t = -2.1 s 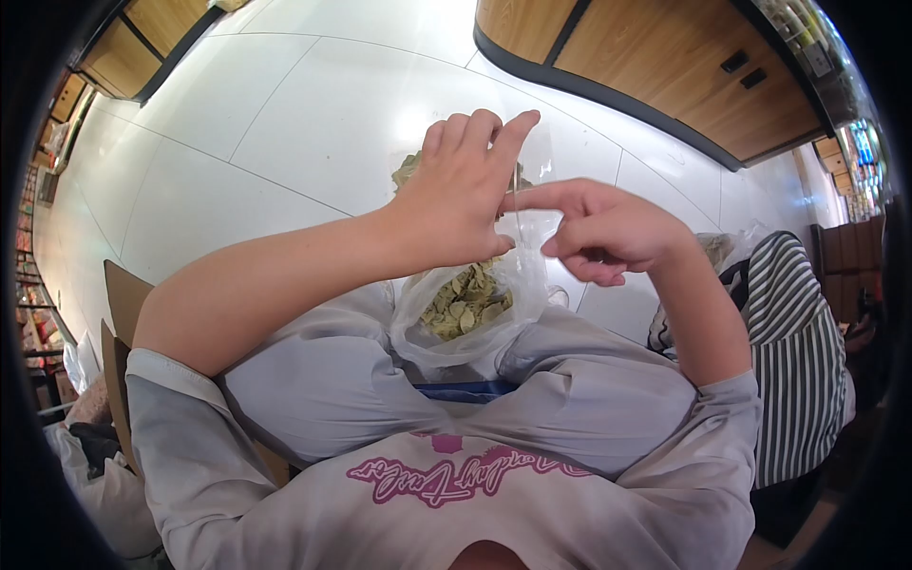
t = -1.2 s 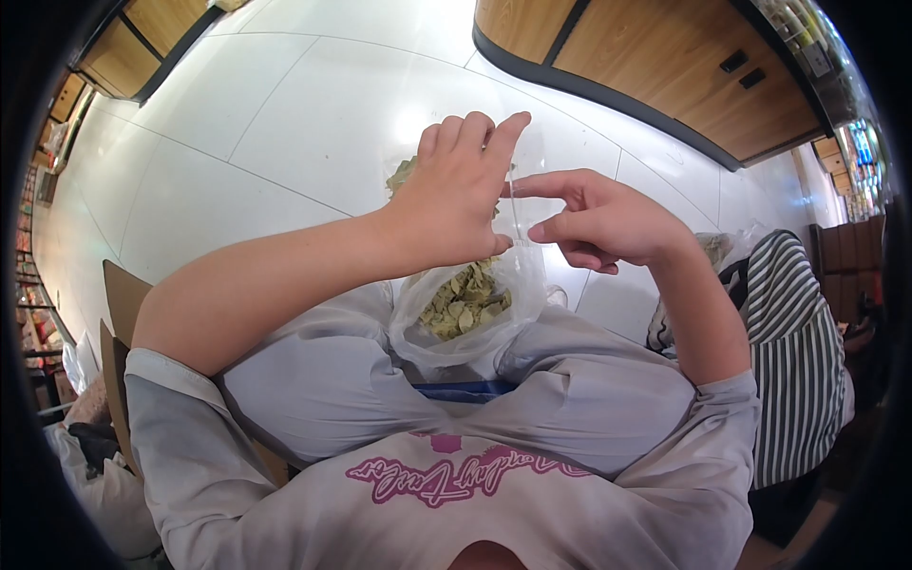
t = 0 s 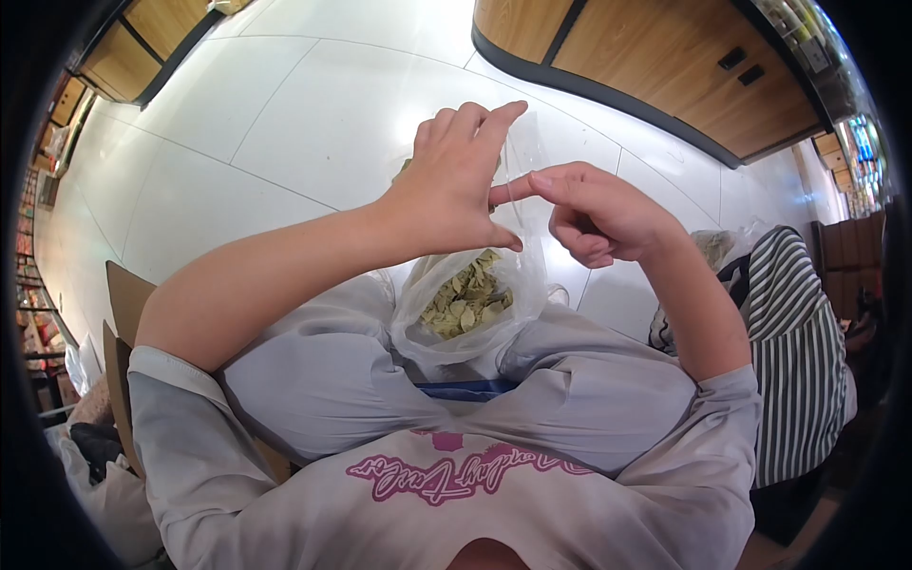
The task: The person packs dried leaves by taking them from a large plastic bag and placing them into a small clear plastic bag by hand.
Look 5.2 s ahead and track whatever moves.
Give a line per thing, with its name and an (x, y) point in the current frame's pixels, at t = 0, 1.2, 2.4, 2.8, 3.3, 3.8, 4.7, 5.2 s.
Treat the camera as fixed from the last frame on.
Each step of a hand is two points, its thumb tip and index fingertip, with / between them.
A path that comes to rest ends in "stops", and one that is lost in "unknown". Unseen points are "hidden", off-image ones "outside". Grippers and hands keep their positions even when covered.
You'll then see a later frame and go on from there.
small clear plastic bag: (467, 178) (453, 194) (447, 195) (443, 200) (443, 202) (441, 192) (458, 167) (454, 185)
pair of dried bay leaves: hidden hidden hidden hidden hidden (495, 291) (542, 492) (546, 169)
left hand: (510, 236)/(523, 108) (493, 231)/(497, 111) (485, 234)/(485, 119) (478, 239)/(481, 126) (476, 239)/(480, 128) (473, 236)/(475, 125) (491, 202)/(482, 83) (479, 233)/(503, 113)
right hand: (530, 170)/(494, 205) (569, 122)/(502, 169) (486, 316)/(487, 306) (501, 317)/(497, 310) (494, 311)/(494, 307) (498, 292)/(499, 289) (573, 495)/(541, 450) (555, 165)/(552, 166)

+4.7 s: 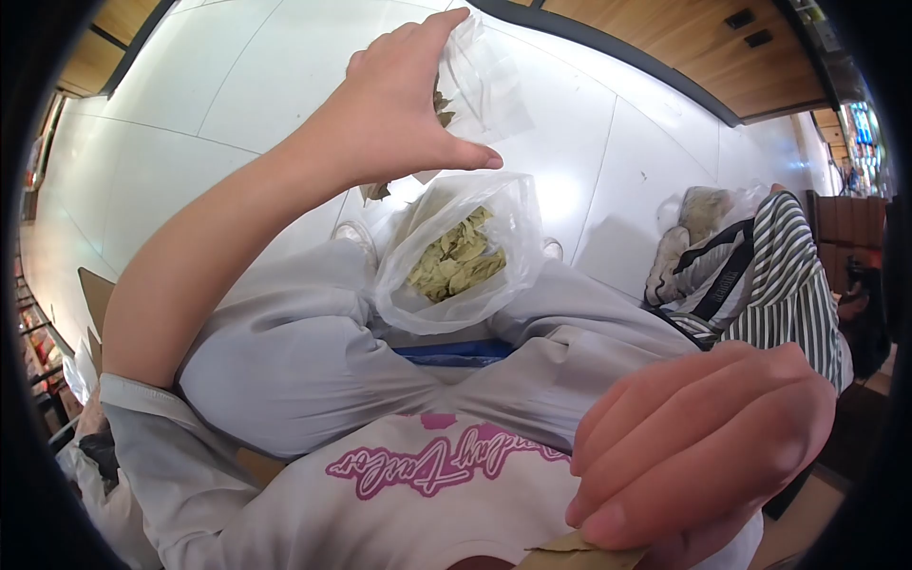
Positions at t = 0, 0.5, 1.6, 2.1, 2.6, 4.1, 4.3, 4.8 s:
small clear plastic bag: (442, 114) (437, 136) (253, 101) (247, 138) (309, 101) (654, 117) (634, 97) (610, 86)
pair of dried bay leaves: (577, 556) (551, 115) (250, 96) (245, 135) (316, 98) (652, 164) (645, 151) (631, 135)
single oval bay leaf: hidden (324, 146) (324, 146) (325, 150) (344, 71) hidden hidden (773, 523)
left hand: (483, 155)/(471, 15) (469, 191)/(496, 49) (288, 107)/(235, 64) (275, 142)/(230, 105) (336, 132)/(310, 35) (624, 275)/outside (616, 260)/outside (598, 208)/outside
right hand: (607, 541)/(583, 525) (564, 112)/(559, 112) (327, 109)/(338, 106) (324, 150)/(331, 140) (333, 66)/(348, 68) unknown

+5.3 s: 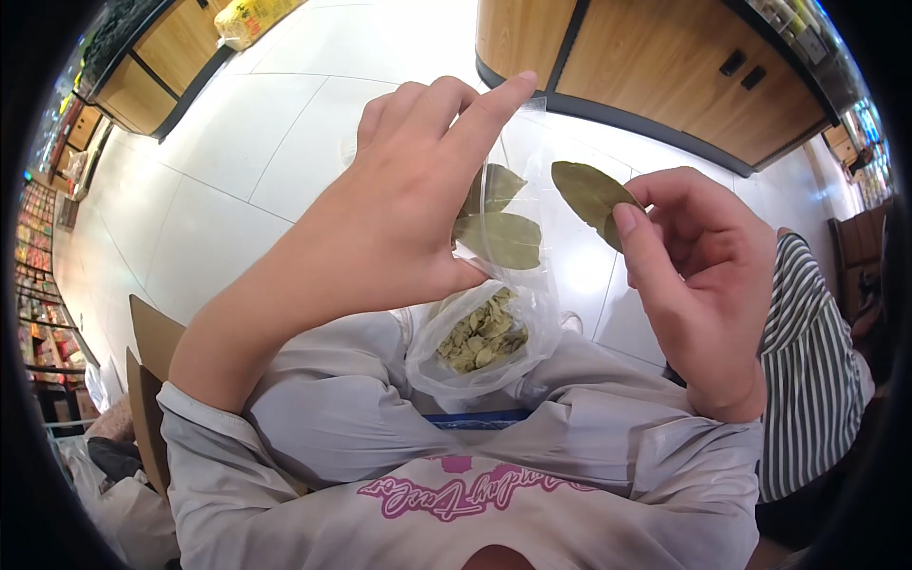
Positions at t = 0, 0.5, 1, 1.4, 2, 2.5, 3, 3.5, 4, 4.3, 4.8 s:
small clear plastic bag: (463, 199) (457, 222) (457, 228) (453, 224) (452, 228) (422, 220) (433, 226) (453, 248) (452, 256) (451, 247) (426, 246)
pair of dried bay leaves: (496, 222) (477, 253) hidden hidden hidden hidden hidden hidden hidden hidden hidden
single oval bay leaf: (596, 199) (502, 238) (470, 241) hidden hidden hidden hidden hidden hidden hidden hidden
large ragged dried leaf: hidden hidden hidden hidden hidden hidden hidden hidden hidden (501, 320) (441, 529)
left hand: (480, 249)/(536, 86) (452, 287)/(542, 135) (452, 300)/(546, 151) (450, 282)/(531, 135) (451, 289)/(529, 151) (423, 263)/(477, 136) (440, 273)/(483, 169) (438, 276)/(470, 208) (441, 296)/(480, 206) (441, 293)/(487, 191) (429, 285)/(485, 181)
right hand: (615, 227)/(611, 215) (565, 256)/(535, 224) (557, 312)/(473, 269) (557, 284)/(485, 252) (533, 290)/(463, 251) (543, 250)/(534, 246) (512, 355)/(510, 342) (477, 346)/(480, 334) (487, 334)/(485, 323) (498, 328)/(500, 316) (455, 536)/(440, 479)

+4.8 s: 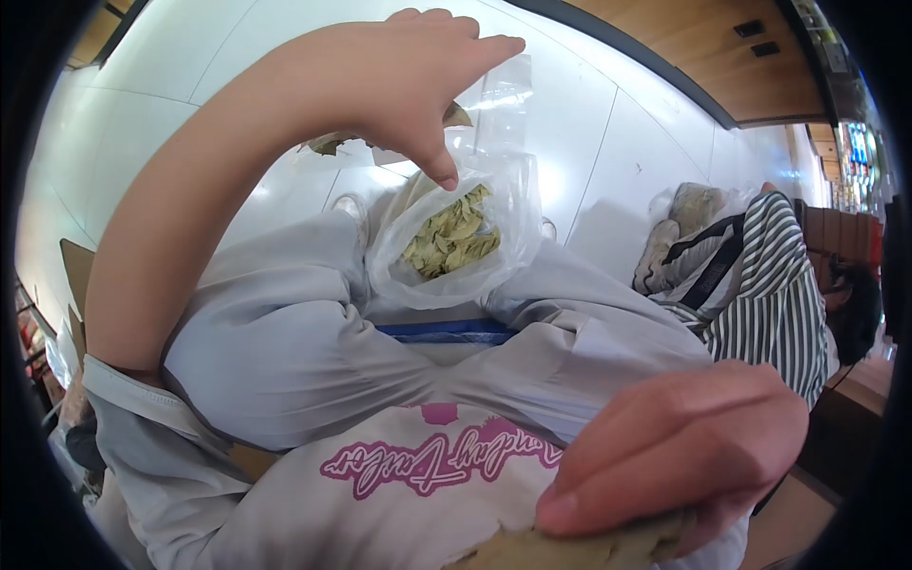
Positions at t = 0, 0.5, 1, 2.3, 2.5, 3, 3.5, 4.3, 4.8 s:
small clear plastic bag: (428, 114) (434, 117) (440, 120) (425, 132) (421, 136) (413, 146) (461, 127) (491, 121) (485, 113)
large ragged dried leaf: (563, 550) (593, 524) (574, 312) hidden hidden hidden hidden hidden hidden
small bunch of dried bay leaves: hidden hidden hidden hidden (491, 231) (522, 178) (564, 140) (541, 140) (534, 141)
right hand: (577, 550)/(542, 475) (607, 549)/(572, 485) (603, 348)/(583, 278) (486, 229)/(482, 219) (489, 233)/(497, 226) (527, 182)/(530, 185) (571, 140)/(573, 156) (552, 135)/(559, 158) (563, 118)/(550, 123)

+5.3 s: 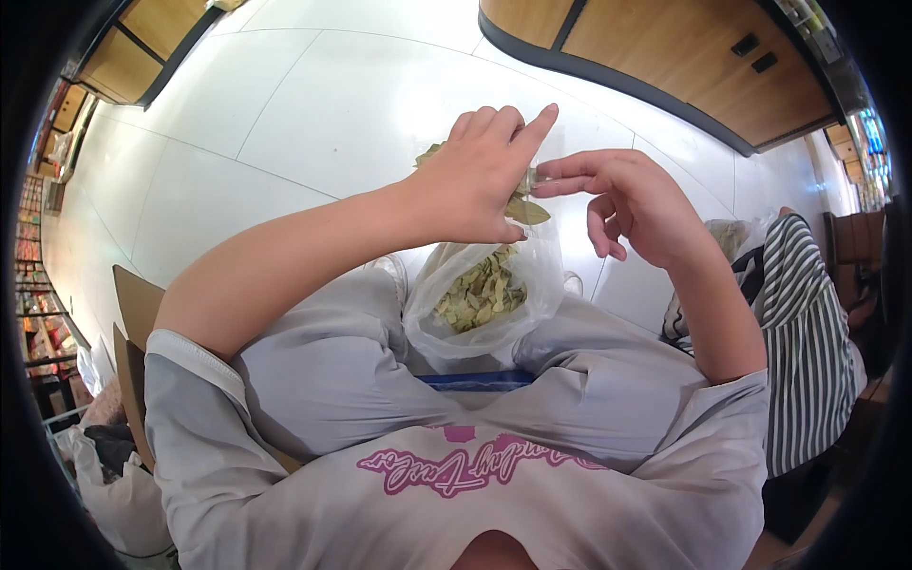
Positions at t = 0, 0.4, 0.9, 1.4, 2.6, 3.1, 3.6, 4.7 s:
small clear plastic bag: (487, 177) (487, 176) (481, 170) (481, 171) (490, 168) (495, 168) (493, 167) (567, 111)
left hand: (514, 228)/(555, 114) (515, 224)/(552, 109) (517, 218)/(544, 100) (514, 218)/(550, 105) (526, 233)/(562, 104) (531, 233)/(566, 103) (536, 230)/(554, 92) unknown
right hand: (583, 172)/(548, 176) (573, 173)/(525, 188) (582, 149)/(545, 161) (584, 143)/(533, 162) (588, 138)/(534, 181) (588, 136)/(534, 170) (575, 158)/(542, 172) (671, 102)/(656, 109)

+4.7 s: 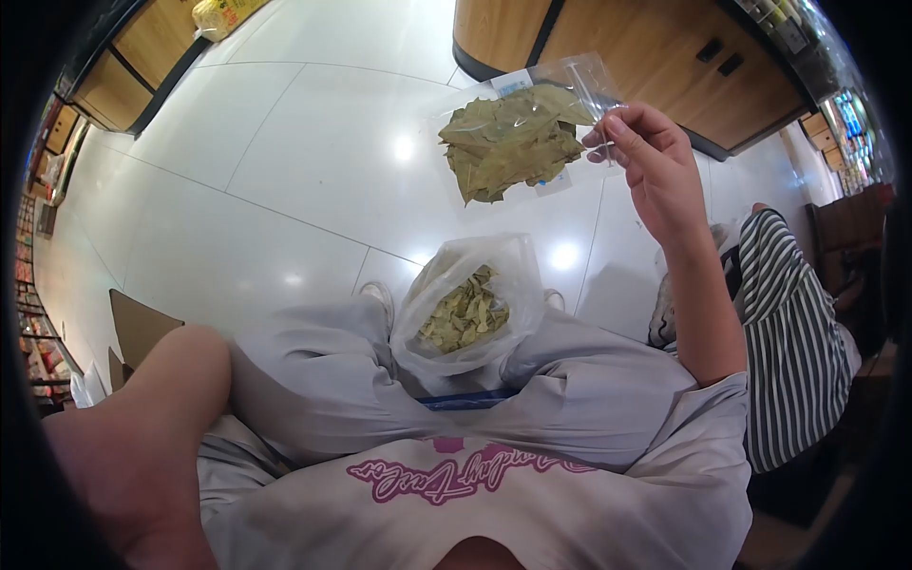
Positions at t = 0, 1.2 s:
small clear plastic bag: (520, 137) (504, 128)
left hand: outside/(337, 567) (272, 278)/(225, 240)
right hand: (615, 117)/(602, 126) (565, 108)/(558, 113)

